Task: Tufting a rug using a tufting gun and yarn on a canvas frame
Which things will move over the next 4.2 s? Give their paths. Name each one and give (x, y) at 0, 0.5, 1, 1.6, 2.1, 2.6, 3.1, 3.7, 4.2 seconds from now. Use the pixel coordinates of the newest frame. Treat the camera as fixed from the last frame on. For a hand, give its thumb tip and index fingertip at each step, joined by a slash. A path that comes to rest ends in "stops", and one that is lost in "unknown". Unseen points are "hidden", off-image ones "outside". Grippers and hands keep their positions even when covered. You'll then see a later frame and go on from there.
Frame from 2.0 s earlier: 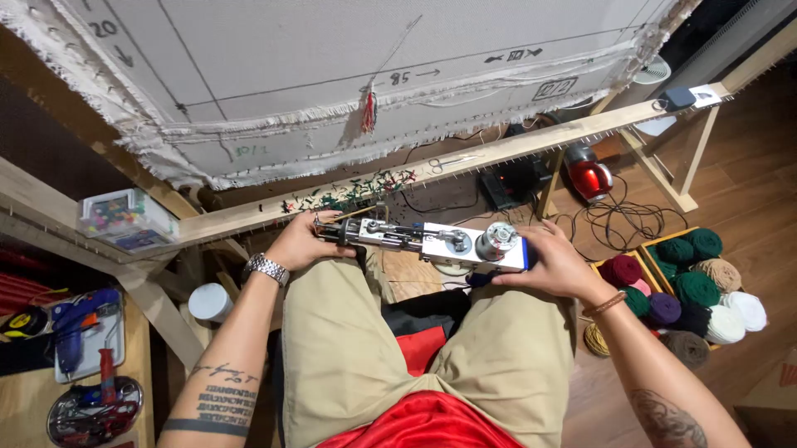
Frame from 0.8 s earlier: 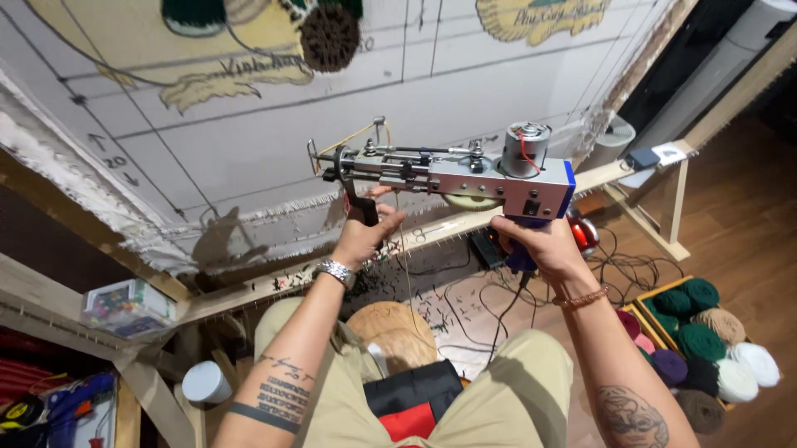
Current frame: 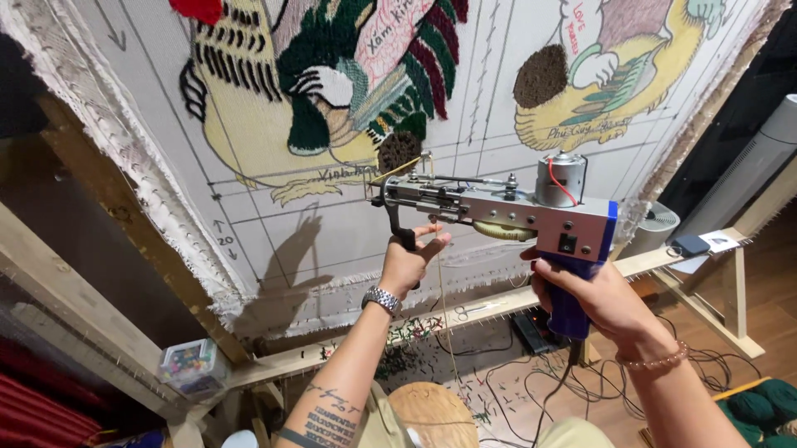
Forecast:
silver and blue tufting gun: (511, 214) (519, 193) (505, 189) (494, 180) (466, 175) (458, 175) (471, 171) (513, 194) (528, 191)
left hand: (450, 239)/(442, 229) (456, 200)/(445, 199) (448, 193)/(440, 191) (444, 186)/(436, 183) (435, 178)/(426, 179) (429, 175)/(421, 179) (435, 174)/(426, 173) (464, 198)/(456, 186) (471, 202)/(471, 186)
right hand: (533, 266)/(538, 277) (527, 246)/(528, 247) (510, 237)/(510, 229) (498, 229)/(500, 228) (457, 215)/(465, 234) (448, 211)/(455, 233) (461, 211)/(466, 224) (518, 247)/(523, 233) (538, 246)/(536, 231)

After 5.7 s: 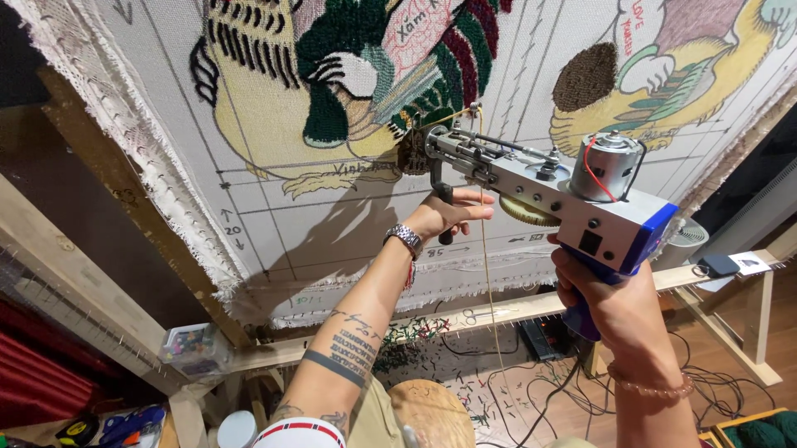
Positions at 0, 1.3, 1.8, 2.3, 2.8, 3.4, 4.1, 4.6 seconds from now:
silver and blue tufting gun: (548, 197) (493, 172) (492, 161) (546, 172) (582, 188) (624, 193) (619, 226) (595, 253)
left hand: (490, 212)/(494, 202) (458, 169)/(464, 177) (458, 167)/(462, 167) (469, 186)/(488, 170) (509, 195)/(504, 198) (525, 203)/(529, 203) (408, 135)/(405, 92) (413, 113)/(402, 96)
right hand: (556, 254)/(555, 241) (530, 227)/(537, 204) (508, 202)/(517, 159) (556, 222)/(578, 214) (595, 248)/(600, 234) (634, 255)/(620, 234) (624, 292)/(637, 297) (603, 311)/(613, 314)

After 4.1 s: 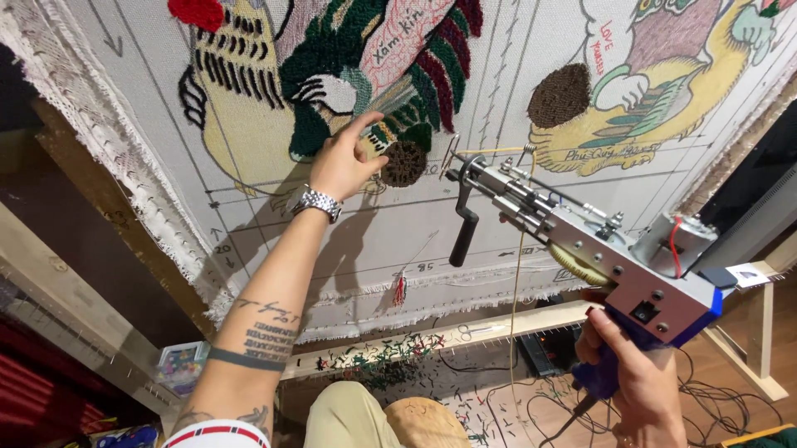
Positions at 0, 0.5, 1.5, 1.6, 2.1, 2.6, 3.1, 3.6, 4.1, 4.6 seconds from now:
silver and blue tufting gun: (588, 246) (567, 272) (570, 285) (570, 285) (566, 286) (567, 285) (567, 284) (561, 283) (576, 251) (557, 252)
left hand: (386, 158)/(383, 118) (392, 137)/(381, 122) (399, 154)/(396, 153) (399, 152)/(396, 150) (396, 153)/(398, 155) (403, 166)/(396, 165) (403, 159)/(391, 138) (403, 164)/(384, 132) (475, 254)/(486, 233) (475, 241)/(474, 253)
right hand: (594, 311)/(606, 316) (575, 331)/(586, 334) (578, 348)/(587, 345) (578, 345)/(579, 339) (573, 347)/(572, 338) (575, 347)/(578, 340) (578, 350)/(589, 343) (575, 349)/(582, 344) (588, 328)/(601, 316) (568, 321)/(578, 328)

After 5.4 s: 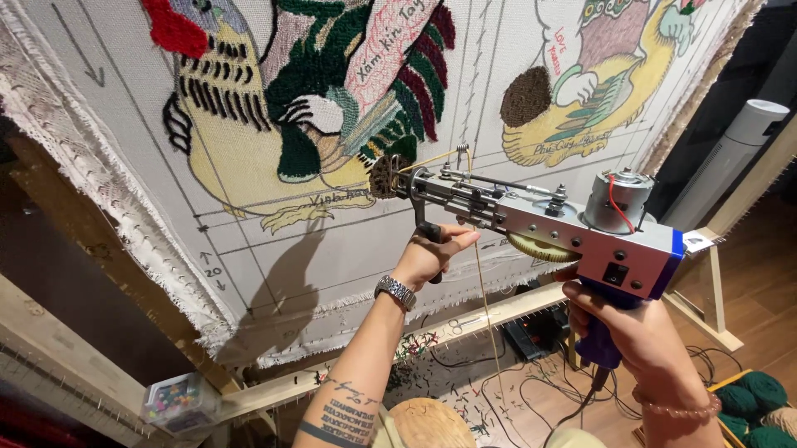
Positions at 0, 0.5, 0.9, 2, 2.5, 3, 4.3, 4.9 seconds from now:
silver and blue tufting gun: (553, 231) (554, 232) (539, 222) (490, 188) (462, 168) (459, 160) (521, 190) (486, 177)
left hand: (476, 234)/(478, 235) (472, 242)/(470, 245) (469, 222)/(472, 222) (441, 189)/(441, 191) (426, 172)/(424, 175) (424, 166)/(424, 164) (456, 205)/(468, 200) (444, 187)/(446, 185)
right hand: (571, 295)/(576, 288) (575, 295)/(563, 281) (556, 285)/(545, 268) (495, 246)/(496, 232) (456, 224)/(459, 223) (452, 211)/(457, 214) (529, 254)/(521, 239) (486, 236)/(485, 228)

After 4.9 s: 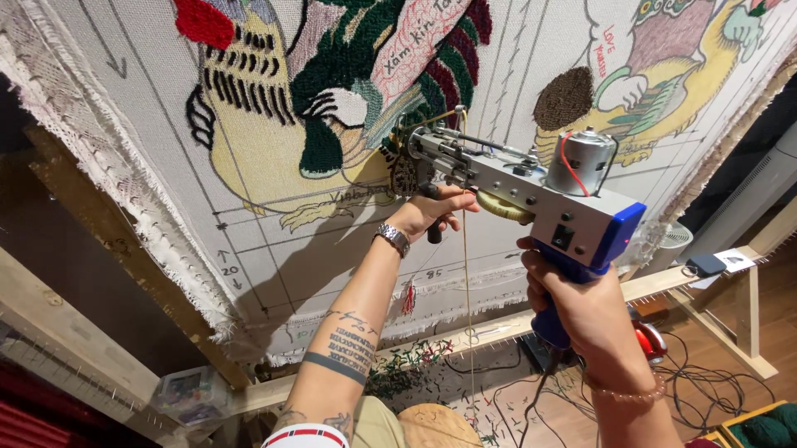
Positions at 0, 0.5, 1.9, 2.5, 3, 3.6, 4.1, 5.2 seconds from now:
silver and blue tufting gun: (523, 190) (493, 180) (599, 209) (602, 224) (585, 222) (582, 222) (564, 211) (503, 192)
left hand: (474, 197)/(475, 194) (452, 182)/(448, 183) (493, 204)/(506, 197) (413, 146)/(420, 148) (460, 227)/(480, 205) (502, 240)/(498, 242) (494, 227)/(494, 219) (468, 195)/(461, 191)
right hand: (525, 260)/(524, 251) (486, 240)/(492, 244) (610, 285)/(591, 260) (614, 296)/(602, 271) (602, 297)/(584, 272) (599, 301)/(581, 272) (576, 284)/(563, 260) (507, 261)/(505, 246)

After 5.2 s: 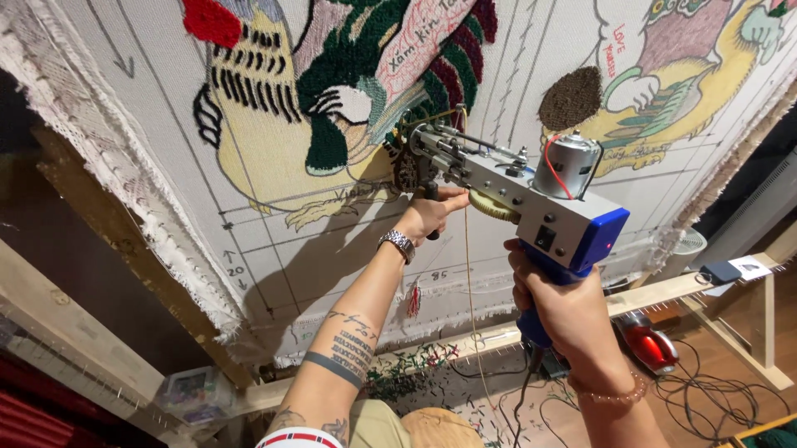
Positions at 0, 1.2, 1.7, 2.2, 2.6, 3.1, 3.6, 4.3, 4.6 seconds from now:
silver and blue tufting gun: (511, 194) (497, 177) (535, 185) (584, 205) (611, 211) (576, 210) (552, 197) (499, 184) (494, 181)
left hand: (474, 196)/(468, 193) (459, 177)/(463, 175) (481, 197)/(491, 189) (503, 221)/(514, 215) (515, 221)/(526, 210) (503, 234)/(508, 228) (494, 218)/(499, 209) (461, 189)/(463, 189) (457, 186)/(460, 185)
right hand: (515, 265)/(512, 249) (498, 242)/(496, 230) (539, 248)/(532, 227) (605, 284)/(585, 255) (626, 290)/(605, 262) (591, 287)/(575, 266) (561, 271)/(549, 251) (498, 248)/(495, 240) (489, 239)/(491, 238)

